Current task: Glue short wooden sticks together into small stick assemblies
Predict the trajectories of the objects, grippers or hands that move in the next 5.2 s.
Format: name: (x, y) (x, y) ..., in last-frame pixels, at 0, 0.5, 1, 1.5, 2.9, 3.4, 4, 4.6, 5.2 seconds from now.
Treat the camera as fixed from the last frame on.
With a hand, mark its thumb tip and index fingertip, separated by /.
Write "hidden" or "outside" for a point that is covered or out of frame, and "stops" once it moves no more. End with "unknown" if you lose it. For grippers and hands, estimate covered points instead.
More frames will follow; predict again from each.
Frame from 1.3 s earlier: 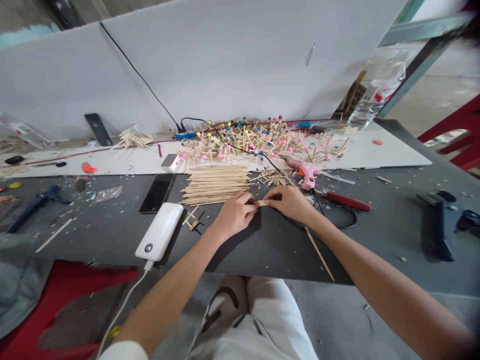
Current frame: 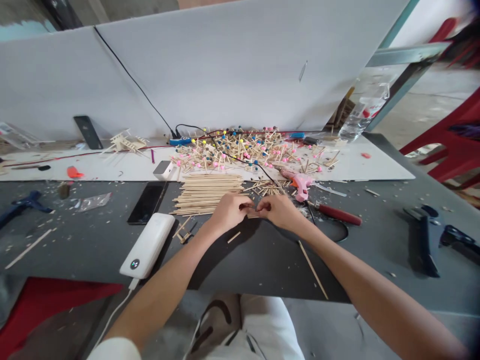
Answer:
small flat panel of glued short sticks: (253, 213) (255, 214) (254, 212) (248, 193) (255, 199) (251, 194) (250, 197) (254, 199) (253, 200)
left hand: (250, 209)/(255, 210) (255, 216)/(253, 218) (252, 212)/(253, 213) (252, 196)/(248, 196) (254, 199)/(253, 197) (251, 196)/(250, 193) (254, 200)/(252, 198) (254, 198)/(253, 191) (256, 200)/(253, 203)
right hand: (260, 212)/(257, 212) (265, 201)/(262, 197) (267, 194)/(264, 196) (261, 194)/(259, 198) (249, 210)/(250, 214) (285, 173)/(286, 189) (276, 181)/(275, 189) (259, 198)/(259, 198) (258, 196)/(257, 202)

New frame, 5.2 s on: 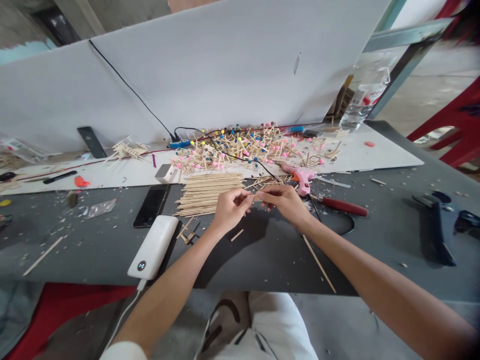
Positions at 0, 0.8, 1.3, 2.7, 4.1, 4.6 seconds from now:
small flat panel of glued short sticks: (253, 197) (256, 198) (255, 198) (260, 205) (255, 196) (255, 196)
left hand: (256, 197)/(254, 200) (256, 194)/(253, 201) (253, 193)/(250, 202) (261, 201)/(258, 201) (258, 198)/(257, 189) (256, 195)/(255, 196)
right hand: (258, 192)/(258, 199) (262, 189)/(265, 196) (280, 178)/(278, 177) (260, 200)/(257, 192) (257, 197)/(259, 202) (257, 196)/(258, 201)

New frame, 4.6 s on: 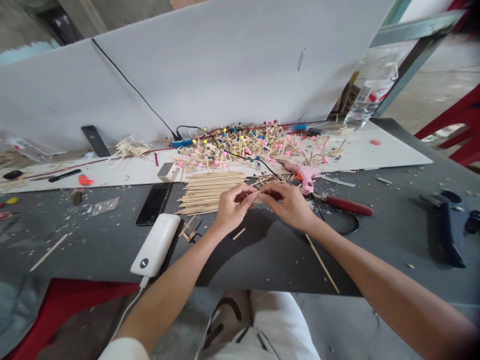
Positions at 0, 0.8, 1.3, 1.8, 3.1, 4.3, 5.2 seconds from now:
pink hot glue gun: (304, 175) (304, 175) (304, 175) (304, 175) (311, 162) (269, 174) (294, 174)
left hand: (258, 194)/(257, 194) (259, 196)/(257, 193) (261, 197)/(257, 189) (263, 204)/(261, 183) (262, 204)/(258, 189) (265, 208)/(260, 192) (260, 198)/(251, 184)
right hand: (259, 194)/(260, 199) (259, 193)/(260, 196) (260, 193)/(259, 196) (262, 191)/(263, 196) (306, 167)/(317, 164) (261, 195)/(271, 184) (282, 178)/(291, 185)

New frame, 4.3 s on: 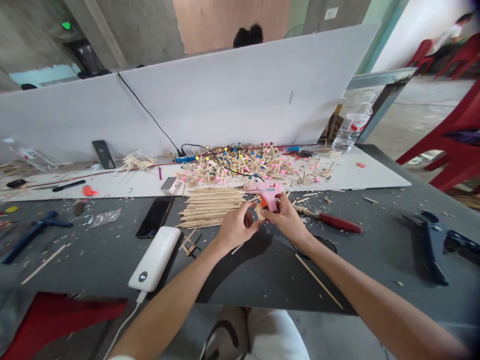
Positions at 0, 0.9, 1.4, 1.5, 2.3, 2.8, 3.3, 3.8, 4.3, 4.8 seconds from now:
small flat panel of glued short sticks: (259, 212) (254, 204) (251, 201) (249, 200) stops
pink hot glue gun: (266, 192) (288, 193) (295, 201) (293, 202) (286, 199) stops
left hand: (263, 222)/(258, 208) (258, 213)/(250, 200) (255, 209)/(249, 197) (254, 207)/(247, 197) (249, 203)/(243, 193) (250, 203)/(244, 193) stops
right hand: (260, 210)/(268, 201) (278, 196)/(286, 202) (287, 196)/(295, 202) (289, 197)/(289, 196) (271, 206)/(264, 197) (272, 209)/(264, 200) (275, 209)/(265, 201) (277, 209)/(267, 202) (278, 208)/(275, 209) (278, 209)/(266, 201)

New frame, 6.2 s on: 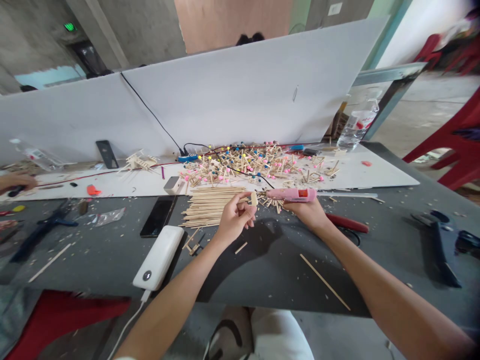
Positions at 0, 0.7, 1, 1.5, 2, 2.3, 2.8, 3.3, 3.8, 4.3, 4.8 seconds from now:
small flat panel of glued short sticks: (253, 199) (255, 200) (256, 201) (254, 200) (252, 198) (246, 194) (238, 189) (239, 191) (244, 194) (257, 202) (260, 206)
short wooden stick: (241, 248) (241, 248) (241, 248) (241, 248) (241, 248) (241, 248) (251, 240) (260, 233) (261, 220) (268, 204) (267, 206)
pink hot glue gun: (292, 195) (292, 194) (293, 193) (305, 184) (297, 188) (294, 191) stops
left hand: (258, 207)/(253, 195) (259, 208)/(254, 196) (260, 209)/(255, 196) (259, 207)/(252, 195) (258, 206)/(251, 194) (252, 201)/(245, 191) (244, 194)/(236, 187) (245, 195)/(237, 188) (250, 200)/(243, 190) (259, 212)/(254, 196) (263, 217)/(258, 200)
right hand: (284, 205)/(272, 197) (284, 204)/(274, 194) (285, 202)/(275, 194) (296, 188)/(301, 190) (297, 196)/(300, 199) (272, 214)/(268, 215) (258, 234)/(250, 229) (261, 242)/(260, 228) (261, 229)/(261, 219) (268, 214)/(267, 197) (267, 216)/(266, 199)

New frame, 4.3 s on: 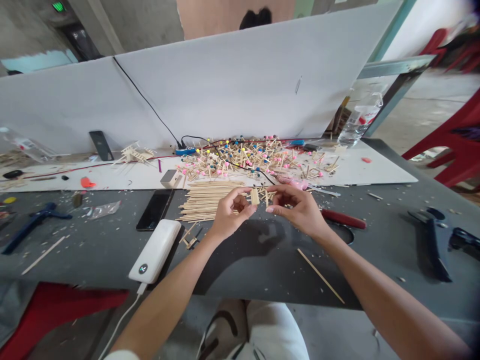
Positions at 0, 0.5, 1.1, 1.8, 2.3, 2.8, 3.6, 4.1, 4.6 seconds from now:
small flat panel of glued short sticks: (255, 197) (258, 200) (260, 202) (260, 202) (259, 202) (260, 204) (260, 204) (258, 204) (254, 230)
left hand: (257, 206)/(252, 191) (261, 211)/(257, 195) (262, 212)/(258, 196) (261, 213)/(258, 196) (262, 213)/(257, 196) (261, 214)/(258, 199) (261, 215)/(258, 199) (261, 215)/(255, 200) (254, 237)/(249, 229)
right hand: (266, 209)/(266, 192) (265, 211)/(265, 194) (264, 211)/(263, 194) (265, 211)/(263, 193) (264, 211)/(262, 195) (265, 212)/(263, 198) (268, 207)/(266, 195) (283, 184)/(287, 193) (284, 191)/(288, 193)

